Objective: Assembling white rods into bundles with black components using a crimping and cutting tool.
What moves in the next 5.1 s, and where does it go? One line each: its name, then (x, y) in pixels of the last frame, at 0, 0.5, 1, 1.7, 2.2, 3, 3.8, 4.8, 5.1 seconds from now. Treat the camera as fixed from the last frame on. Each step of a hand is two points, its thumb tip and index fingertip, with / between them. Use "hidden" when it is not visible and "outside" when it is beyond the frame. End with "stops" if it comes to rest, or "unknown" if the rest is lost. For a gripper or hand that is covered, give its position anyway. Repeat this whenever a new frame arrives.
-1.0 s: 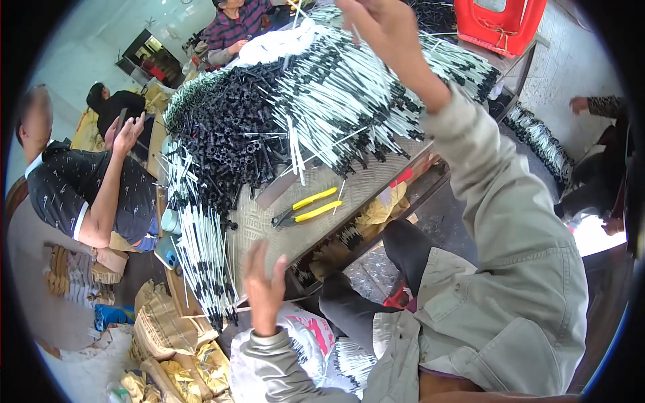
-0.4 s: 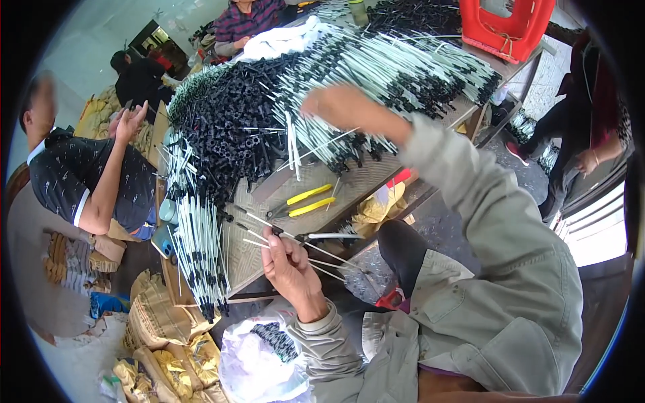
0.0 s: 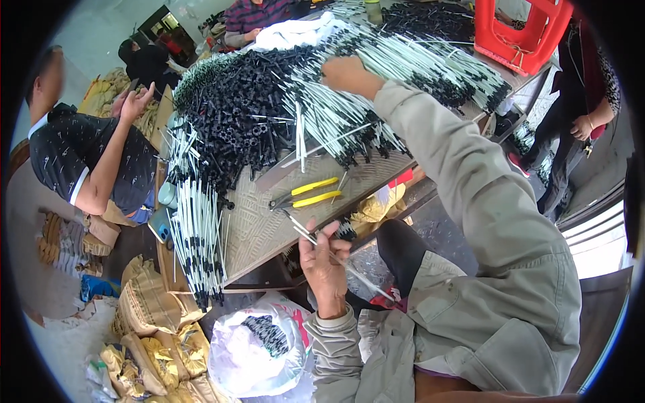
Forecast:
bundle of white rods with black tips: (328, 252) (338, 255) (340, 254) (310, 269) (353, 255) (328, 263) (315, 261) (350, 247) (342, 243)
few white rods with black fittings: hidden hidden (316, 58) (320, 244) hidden hidden hidden hidden hidden
few white rods with black fittings: hidden hidden hidden hidden hidden hidden hidden (373, 68) (468, 156)
left hand: (317, 237)/(313, 223) (348, 256)/(356, 249) (342, 246)/(348, 233) (282, 256)/(273, 248) (334, 234)/(349, 223) (301, 247)/(300, 230) (277, 242)/(284, 238) (324, 226)/(329, 212) (317, 221)/(325, 210)
right hand: (327, 77)/(329, 72) (315, 81)/(320, 75) (310, 28)/(307, 41) (349, 86)/(352, 79) (431, 125)/(436, 120) (330, 85)/(333, 80) (335, 89)/(337, 86) (372, 75)/(374, 78) (459, 162)/(460, 159)

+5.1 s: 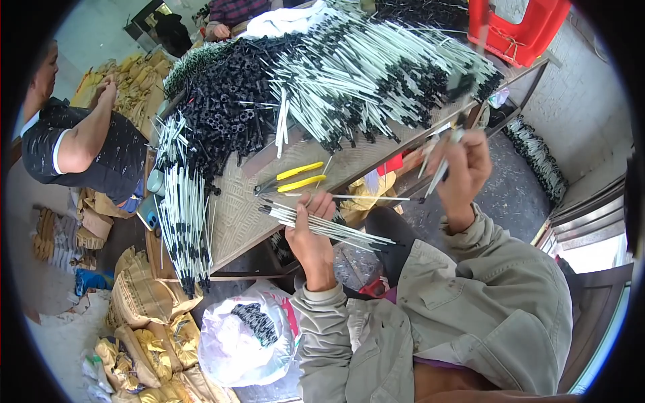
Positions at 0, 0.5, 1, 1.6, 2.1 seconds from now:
bundle of white rods with black tips: (324, 227) (315, 212) (312, 234) (306, 234) (297, 243)
few white rods with black fittings: (453, 136) (328, 188) hidden hidden hidden
few white rods with black fittings: hidden hidden hidden (344, 113) (283, 222)
left hand: (299, 205)/(307, 194) (288, 196)/(294, 182) (278, 221)/(288, 205) (281, 215)/(290, 200) (262, 227)/(270, 214)
right hand: (443, 142)/(445, 140) (352, 200)/(357, 195) (318, 78)/(325, 73) (336, 95)/(342, 88) (322, 72)/(323, 70)

